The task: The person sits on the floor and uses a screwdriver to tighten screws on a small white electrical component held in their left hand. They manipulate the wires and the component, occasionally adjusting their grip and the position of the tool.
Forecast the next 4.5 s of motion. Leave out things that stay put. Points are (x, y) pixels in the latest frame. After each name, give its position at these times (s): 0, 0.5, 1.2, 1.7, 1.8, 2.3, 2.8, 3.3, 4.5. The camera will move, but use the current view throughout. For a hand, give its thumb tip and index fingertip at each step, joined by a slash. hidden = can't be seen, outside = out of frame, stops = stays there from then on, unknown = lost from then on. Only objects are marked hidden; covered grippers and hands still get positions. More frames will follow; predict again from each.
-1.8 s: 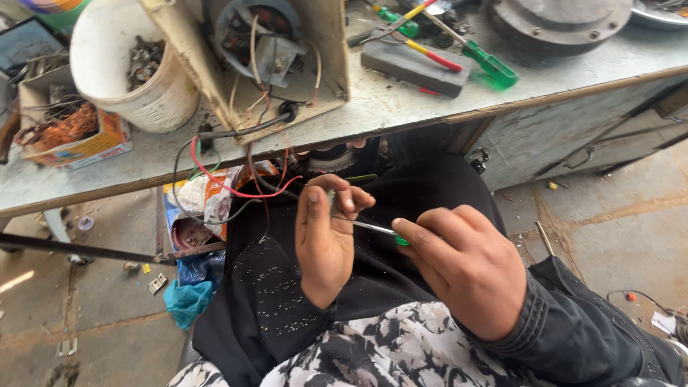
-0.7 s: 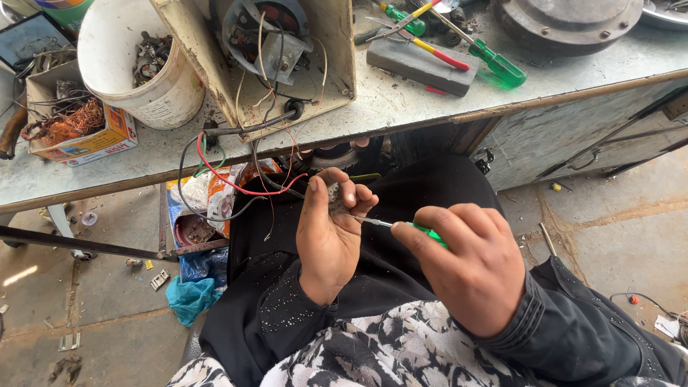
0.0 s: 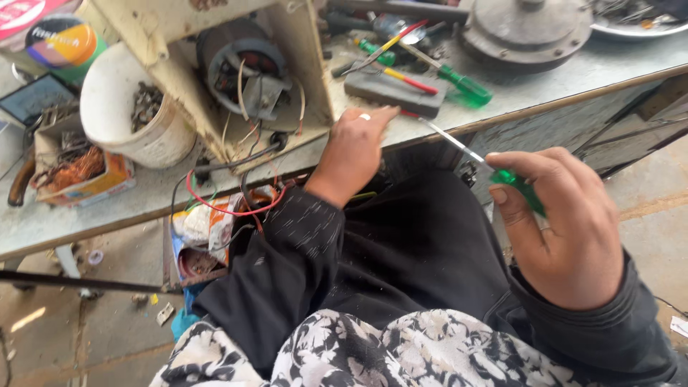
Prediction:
green-handled screwdriver: (497, 173) (486, 154) (394, 216) (388, 227) (389, 229) (384, 240) (389, 232) (383, 223) (382, 232)
small white rotary switch: hidden hidden (319, 193) (320, 202) (320, 202) (320, 204) (320, 205) (321, 205) (326, 205)
left hand: (381, 125)/(395, 104) (376, 128)/(385, 104) (297, 177)/(321, 172) (300, 190)/(329, 172) (300, 191)/(328, 173) (300, 193)/(329, 178) (298, 195)/(329, 180) (305, 196)/(332, 183) (308, 193)/(333, 177)
right hand: (491, 186)/(494, 162) (486, 168)/(488, 144) (397, 229)/(384, 203) (394, 239)/(380, 213) (394, 241)/(380, 216) (390, 248)/(373, 228) (396, 241)/(379, 219) (394, 240)/(375, 216) (380, 248)/(372, 223)

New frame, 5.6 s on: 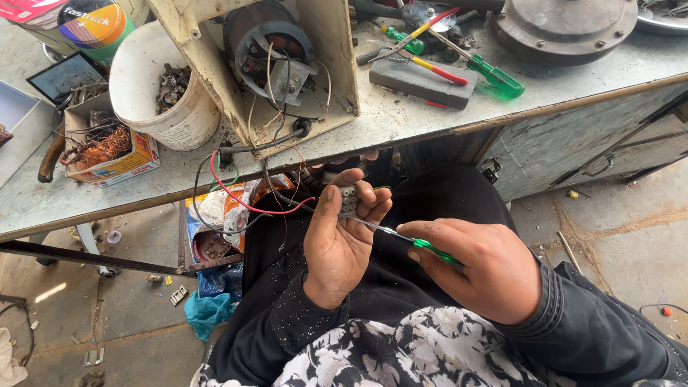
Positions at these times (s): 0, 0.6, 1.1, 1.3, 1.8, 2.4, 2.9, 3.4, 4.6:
green-handled screwdriver: (417, 242) (416, 240) (415, 240) (416, 242) (415, 237) (408, 236) (403, 238) (405, 239) (399, 238)

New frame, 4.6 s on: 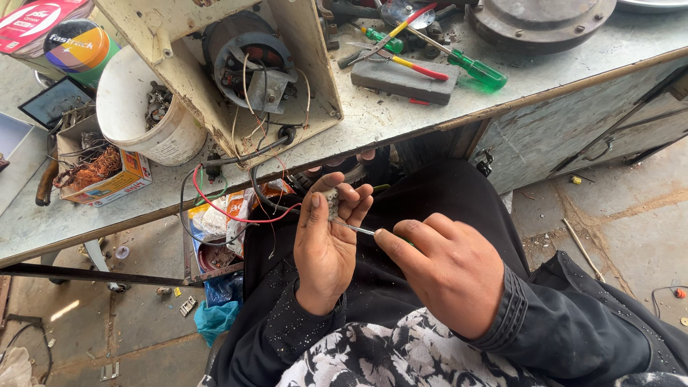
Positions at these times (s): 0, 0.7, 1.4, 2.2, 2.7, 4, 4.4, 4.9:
green-handled screwdriver: (387, 238) (396, 235) (414, 204) (413, 225) (433, 209) (439, 231) (437, 225) (438, 221)
small white rotary switch: (332, 203) (360, 208) (335, 198) (325, 216) (300, 205) (348, 219) stops
left hand: (314, 196)/(339, 177) (348, 201)/(364, 180) (335, 199)/(350, 182) (342, 204)/(348, 206) (315, 194)/(328, 188) (322, 199)/(354, 191) (328, 202)/(358, 195) (331, 205)/(357, 205)
right hand: (404, 262)/(377, 231) (380, 241)/(374, 218) (409, 220)/(401, 193) (416, 232)/(395, 228) (436, 229)/(414, 194) (455, 244)/(461, 210) (454, 236)/(459, 206) (452, 229)/(464, 201)

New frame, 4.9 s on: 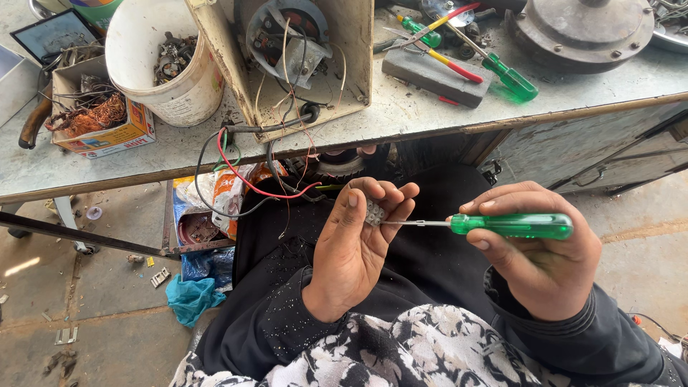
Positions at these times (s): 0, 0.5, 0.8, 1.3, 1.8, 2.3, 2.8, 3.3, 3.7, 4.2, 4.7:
green-handled screwdriver: (461, 224) (447, 231) (443, 228) (447, 220) (449, 222) (447, 224) (451, 227) (447, 220) (449, 222) (443, 228) (429, 231)
small white rotary switch: (373, 214) (370, 219) (369, 218) (375, 219) (377, 220) (378, 221) (377, 220) (377, 220) (374, 221) (357, 213) (345, 211)
left hand: (354, 194)/(380, 198) (347, 200)/(367, 208) (345, 200)/(365, 208) (353, 199)/(374, 210) (356, 199)/(375, 212) (356, 198)/(375, 212) (354, 198)/(374, 212) (356, 198)/(375, 212) (350, 197)/(375, 211) (331, 189)/(357, 202) (316, 189)/(345, 198)
right hand: (474, 233)/(491, 208) (452, 245)/(506, 210) (461, 253)/(493, 215) (498, 228)/(505, 198) (494, 232)/(513, 206) (482, 238)/(505, 204) (485, 236)/(518, 199) (496, 231)/(507, 203) (501, 236)/(516, 207) (465, 249)/(469, 209) (451, 257)/(460, 223)

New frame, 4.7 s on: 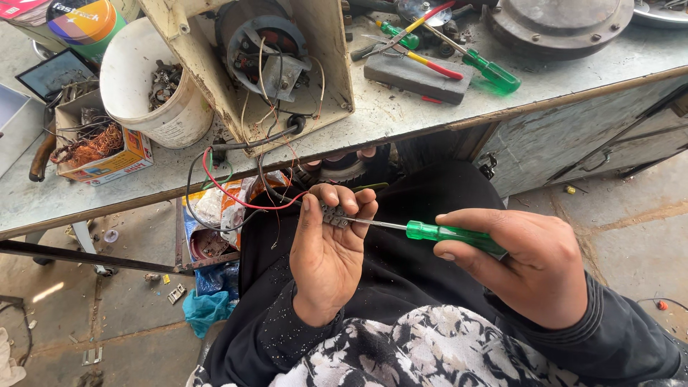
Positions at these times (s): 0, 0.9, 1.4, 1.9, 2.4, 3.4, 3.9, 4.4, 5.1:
green-handled screwdriver: (417, 230) (416, 237) (397, 244) (410, 228) (400, 239) (408, 248) (409, 255) stops
left hand: (305, 197)/(334, 204) (322, 206)/(349, 211) (306, 200)/(329, 204) (305, 197)/(327, 205) (312, 201)/(336, 209) (295, 212)/(317, 218) (301, 215)/(325, 221) (304, 213)/(326, 221) (323, 217)/(347, 223)
right hand: (440, 255)/(448, 219) (434, 258)/(443, 226) (414, 282)/(404, 245) (430, 255)/(424, 214) (436, 277)/(406, 235) (424, 261)/(418, 230) (417, 275)/(398, 231) (418, 275)/(400, 234) (418, 277)/(402, 236)

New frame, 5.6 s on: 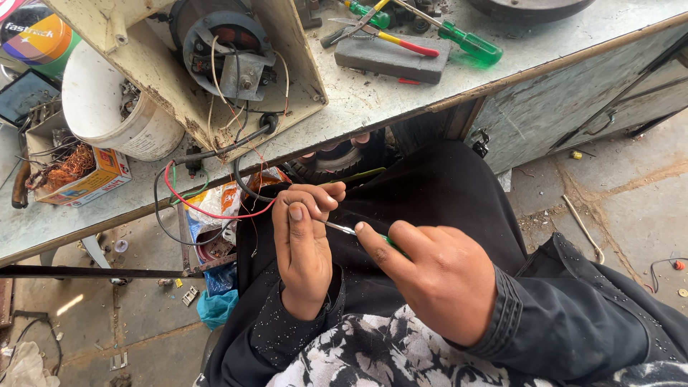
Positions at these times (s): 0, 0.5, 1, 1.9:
green-handled screwdriver: (378, 239) (380, 229) (381, 221) (380, 232)
left hand: (295, 205)/(317, 212) (306, 203)/(327, 208) (296, 197)/(318, 205) (307, 194)/(329, 203)
right hand: (394, 266)/(359, 223) (386, 248)/(370, 219) (373, 240)/(381, 214) (386, 249)/(372, 213)

